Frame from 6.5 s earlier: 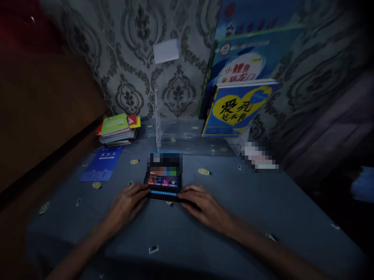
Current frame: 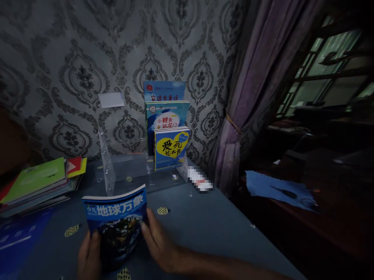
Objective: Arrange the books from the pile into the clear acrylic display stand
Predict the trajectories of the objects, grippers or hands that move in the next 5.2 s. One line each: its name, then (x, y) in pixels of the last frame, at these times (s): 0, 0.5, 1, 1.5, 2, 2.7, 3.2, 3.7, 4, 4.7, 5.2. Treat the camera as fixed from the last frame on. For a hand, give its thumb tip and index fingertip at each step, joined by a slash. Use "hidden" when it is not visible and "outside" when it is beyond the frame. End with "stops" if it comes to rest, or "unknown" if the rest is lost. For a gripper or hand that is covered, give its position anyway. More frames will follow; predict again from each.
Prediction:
blue Earth-cover book: (117, 229) (118, 217) (118, 216) (120, 207) (131, 195) (169, 155) (172, 158) (174, 163) stops
right hand: (142, 224)/(133, 209) (143, 221)/(140, 206) (141, 219)/(138, 210) (148, 209)/(142, 198) (154, 200)/(147, 190) (183, 156)/(182, 161) (186, 159)/(183, 158) (187, 159)/(184, 157) (186, 158)/(184, 157) (186, 157)/(184, 151) (186, 156)/(183, 151)

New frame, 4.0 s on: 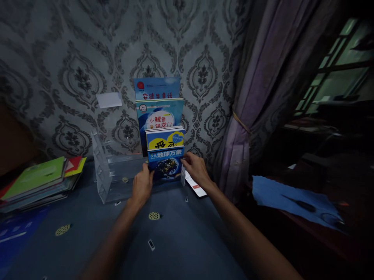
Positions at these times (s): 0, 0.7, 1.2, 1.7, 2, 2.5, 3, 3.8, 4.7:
blue Earth-cover book: (167, 165) (167, 165) (168, 165) (168, 166) (169, 166) (170, 167) (168, 173) (171, 171) (171, 171)
thin blue notice booklet: (13, 241) (13, 241) (13, 241) (13, 241) (13, 241) (13, 241) (13, 241) (2, 250) (6, 249)
left hand: (151, 171)/(150, 170) (152, 171)/(150, 170) (148, 169)/(148, 167) (148, 167)/(147, 168) (148, 166)/(147, 167) (151, 165)/(147, 166) (153, 175)/(149, 174) outside (4, 240)/outside
right hand: (182, 160)/(180, 159) (182, 158)/(180, 152) (181, 158)/(179, 153) (180, 157)/(179, 152) (181, 156)/(180, 151) (184, 153)/(184, 143) (180, 152)/(178, 141) (121, 242)/(108, 243) (123, 249)/(112, 249)

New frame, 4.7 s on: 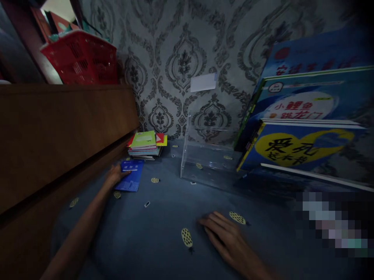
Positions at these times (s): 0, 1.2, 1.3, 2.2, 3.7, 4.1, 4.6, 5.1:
thin blue notice booklet: (130, 176) (225, 240) (227, 240) (228, 237) (228, 237) (228, 237) (224, 240) (242, 218)
left hand: (130, 171)/(122, 167) (197, 208)/(198, 200) (197, 209)/(199, 198) (194, 249)/(212, 245) (206, 257)/(220, 248) (203, 240)/(211, 227) (206, 206)/(200, 197) (200, 216)/(216, 218)
right hand: (207, 228)/(196, 221) (202, 225)/(198, 203) (209, 222)/(206, 202) (233, 220)/(224, 205) (225, 266)/(214, 259) outside (260, 274)/(248, 273) (306, 250)/(285, 246)

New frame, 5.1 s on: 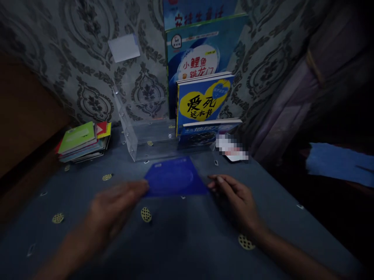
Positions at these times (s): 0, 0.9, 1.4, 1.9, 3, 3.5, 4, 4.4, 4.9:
thin blue notice booklet: (173, 178) (173, 201) (173, 200) (173, 200) (197, 166) (204, 129) (201, 130) (199, 130) (198, 131)
left hand: (135, 199)/(150, 191) (159, 222)/(163, 219) (155, 216)/(167, 204) (149, 222)/(167, 216) (169, 167)/(177, 165) (184, 129)/(187, 132) (182, 134)/(183, 135) (180, 133)/(178, 132) (180, 132)/(180, 132)
right hand: (215, 177)/(207, 179) (176, 178)/(170, 168) (180, 182)/(174, 169) (193, 259)/(177, 236) (218, 171)/(206, 163) (226, 121)/(216, 123) (221, 128)/(218, 130) (222, 129)/(218, 125) (220, 133)/(213, 127)

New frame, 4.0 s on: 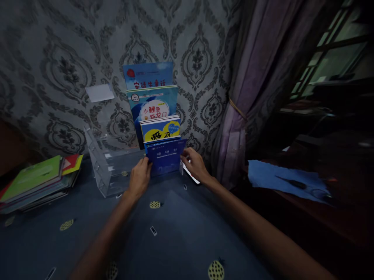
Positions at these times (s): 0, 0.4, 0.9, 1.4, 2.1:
right hand: (181, 156)/(180, 157) (182, 157)/(179, 153) (181, 161)/(176, 155) (181, 162)/(176, 157) (182, 164)/(178, 158)

